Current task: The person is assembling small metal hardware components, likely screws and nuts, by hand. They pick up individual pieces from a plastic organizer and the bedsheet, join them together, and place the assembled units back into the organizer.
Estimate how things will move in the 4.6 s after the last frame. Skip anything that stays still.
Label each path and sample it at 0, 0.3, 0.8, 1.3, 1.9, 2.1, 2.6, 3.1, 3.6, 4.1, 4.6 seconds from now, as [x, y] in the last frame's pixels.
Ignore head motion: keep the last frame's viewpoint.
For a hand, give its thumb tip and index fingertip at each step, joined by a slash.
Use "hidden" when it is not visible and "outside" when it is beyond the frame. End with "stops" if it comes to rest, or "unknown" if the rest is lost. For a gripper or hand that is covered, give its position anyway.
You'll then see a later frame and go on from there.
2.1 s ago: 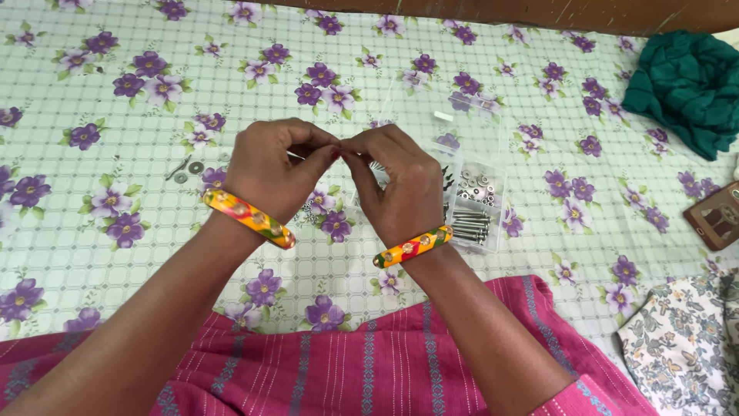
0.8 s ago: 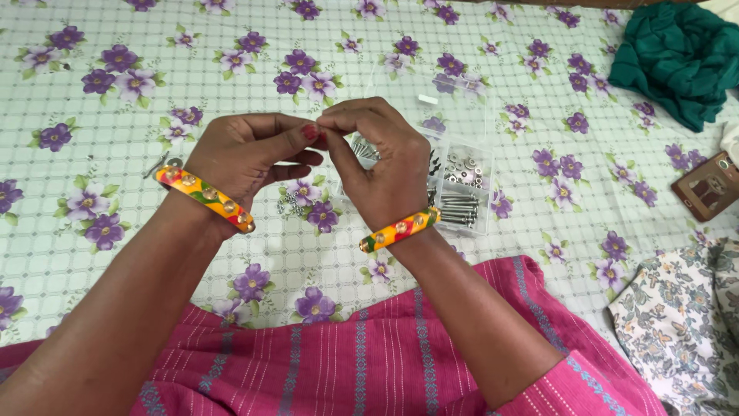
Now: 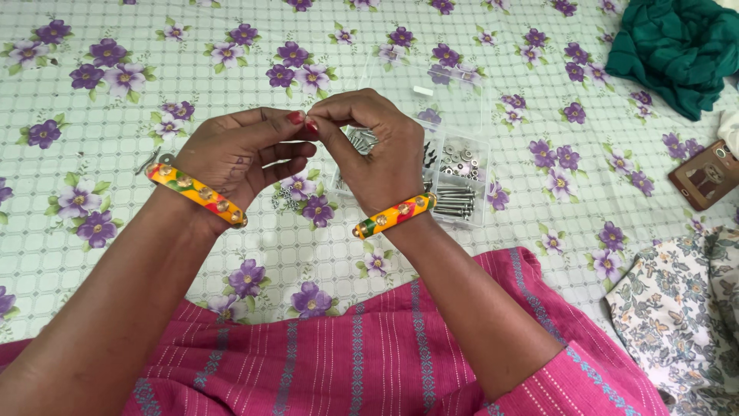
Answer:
left hand: [289, 117]/[302, 126] [288, 116]/[301, 125] [286, 114]/[299, 120] [288, 118]/[298, 122] [288, 114]/[302, 124] [289, 116]/[299, 123] [287, 119]/[298, 125] [293, 118]/[304, 126] [297, 116]/[311, 131] [313, 123]/[324, 123] [302, 113]/[319, 122]
right hand: [315, 121]/[317, 112] [314, 123]/[313, 110] [313, 121]/[312, 109] [317, 122]/[313, 112] [316, 121]/[315, 108] [316, 119]/[312, 106] [316, 126]/[312, 111] [320, 124]/[314, 114] [319, 126]/[316, 118] [341, 109]/[345, 108] [331, 112]/[332, 112]

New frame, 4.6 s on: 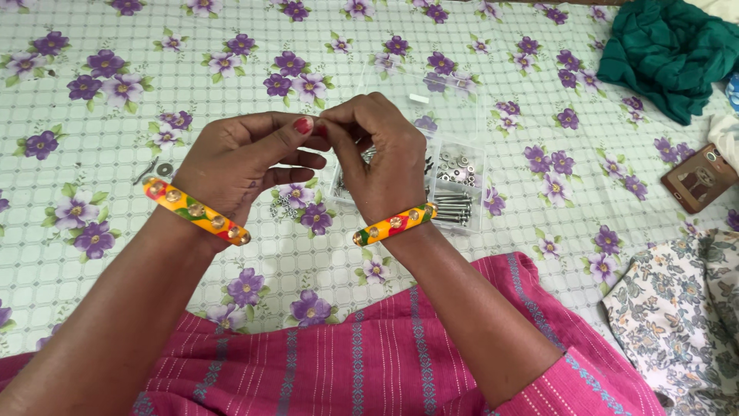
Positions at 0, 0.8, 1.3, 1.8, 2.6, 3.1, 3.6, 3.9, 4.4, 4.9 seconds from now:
small silver screw: [316, 121] [321, 135] hidden hidden [422, 119] hidden hidden hidden hidden hidden
left hand: [301, 124]/[318, 132] [313, 143]/[318, 140] [305, 135]/[316, 143] [307, 133]/[315, 142] [416, 122]/[414, 130] [314, 246]/[271, 188] [296, 215]/[300, 184] [294, 218]/[300, 203] [288, 213]/[292, 204] [280, 200]/[279, 194]
right hand: [330, 122]/[330, 123] [323, 137]/[328, 129] [318, 146]/[329, 139] [315, 147]/[328, 131] [447, 123]/[438, 119] [534, 91]/[525, 92] [513, 143]/[510, 144] [497, 164]/[495, 164] [517, 135]/[514, 137] [461, 132]/[464, 125]

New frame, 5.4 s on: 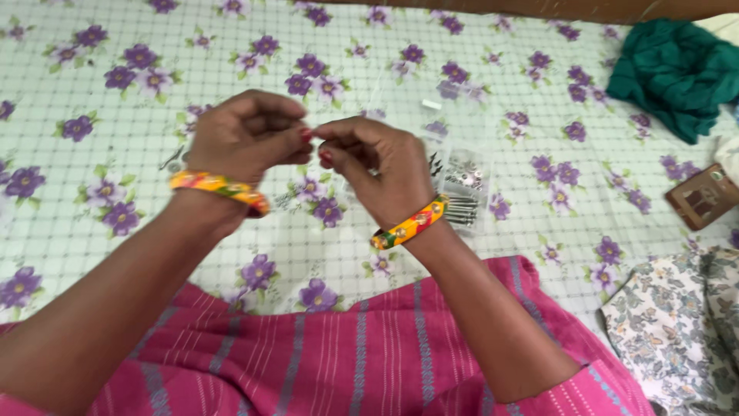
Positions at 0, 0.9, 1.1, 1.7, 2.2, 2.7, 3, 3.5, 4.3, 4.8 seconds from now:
small silver screw: hidden [337, 123] [333, 127] [316, 115] [323, 121] [331, 127] stops
left hand: [303, 132]/[300, 116] [326, 128]/[336, 134] [323, 130]/[331, 137] [310, 121]/[309, 112] [314, 144]/[322, 133] [316, 130]/[326, 131] [316, 135]/[323, 130] [314, 132]/[328, 133] [312, 128]/[322, 131] [315, 127]/[320, 129]
right hand: [328, 152]/[316, 132] [354, 130]/[348, 114] [347, 136]/[341, 122] [265, 244]/[265, 192] [334, 148]/[329, 138] [341, 132]/[344, 128] [342, 134]/[342, 132] [343, 136]/[341, 130] [343, 136]/[343, 130] [342, 135]/[340, 119]

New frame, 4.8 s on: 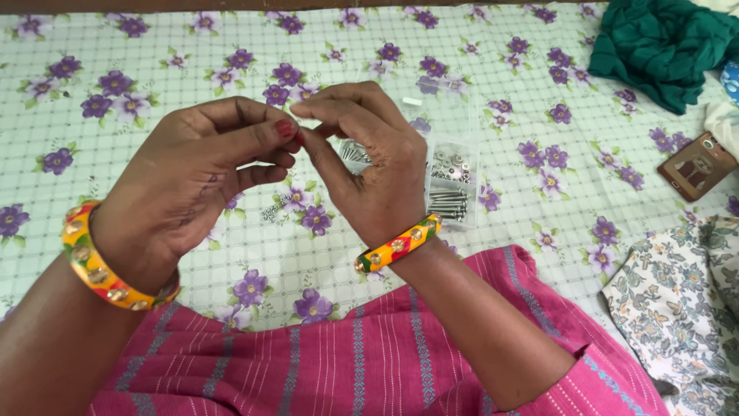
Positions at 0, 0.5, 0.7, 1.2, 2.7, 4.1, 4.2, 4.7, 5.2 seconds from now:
small silver screw: [297, 125] [300, 121] [304, 112] [308, 129] hidden hidden hidden [289, 139] [302, 136]
left hand: [277, 125]/[285, 127] [279, 121]/[292, 126] [283, 116]/[291, 124] [295, 130]/[299, 133] [259, 191]/[253, 164] [262, 176]/[254, 175] [276, 168]/[268, 164] [284, 135]/[264, 102] [293, 139]/[287, 99]
right hand: [307, 131]/[301, 114] [316, 127]/[308, 112] [321, 117]/[313, 106] [320, 136]/[312, 120] [474, 153]/[474, 143] [332, 189]/[325, 175] [318, 184]/[309, 166] [302, 147]/[296, 140] [312, 140]/[306, 133]

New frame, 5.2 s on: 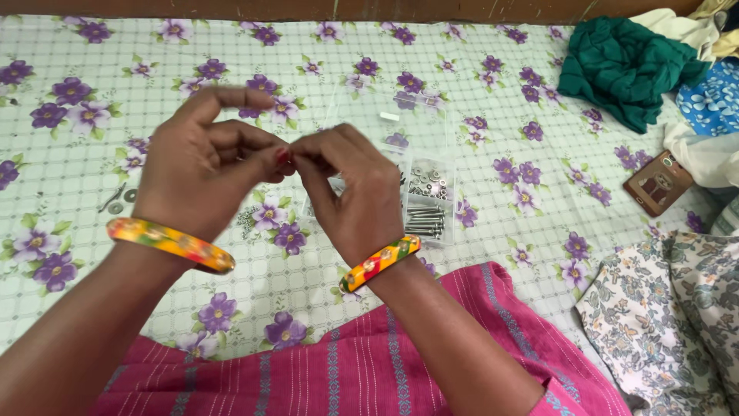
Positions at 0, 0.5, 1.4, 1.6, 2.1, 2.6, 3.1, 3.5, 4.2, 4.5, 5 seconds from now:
left hand: [281, 154]/[275, 115] [270, 147]/[283, 154] stops

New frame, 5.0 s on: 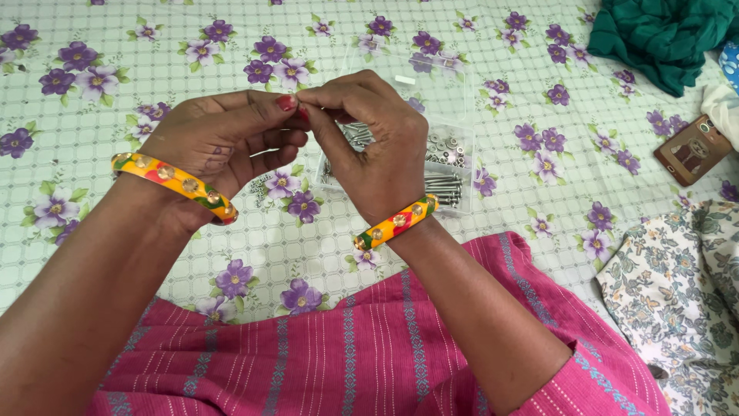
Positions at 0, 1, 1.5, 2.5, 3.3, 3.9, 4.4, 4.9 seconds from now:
left hand: [279, 104]/[293, 110] [279, 103]/[290, 109] [281, 107]/[292, 108] [289, 115]/[295, 111] [285, 109]/[291, 109] [282, 105]/[291, 111] [283, 108]/[288, 107] [279, 96]/[297, 114]

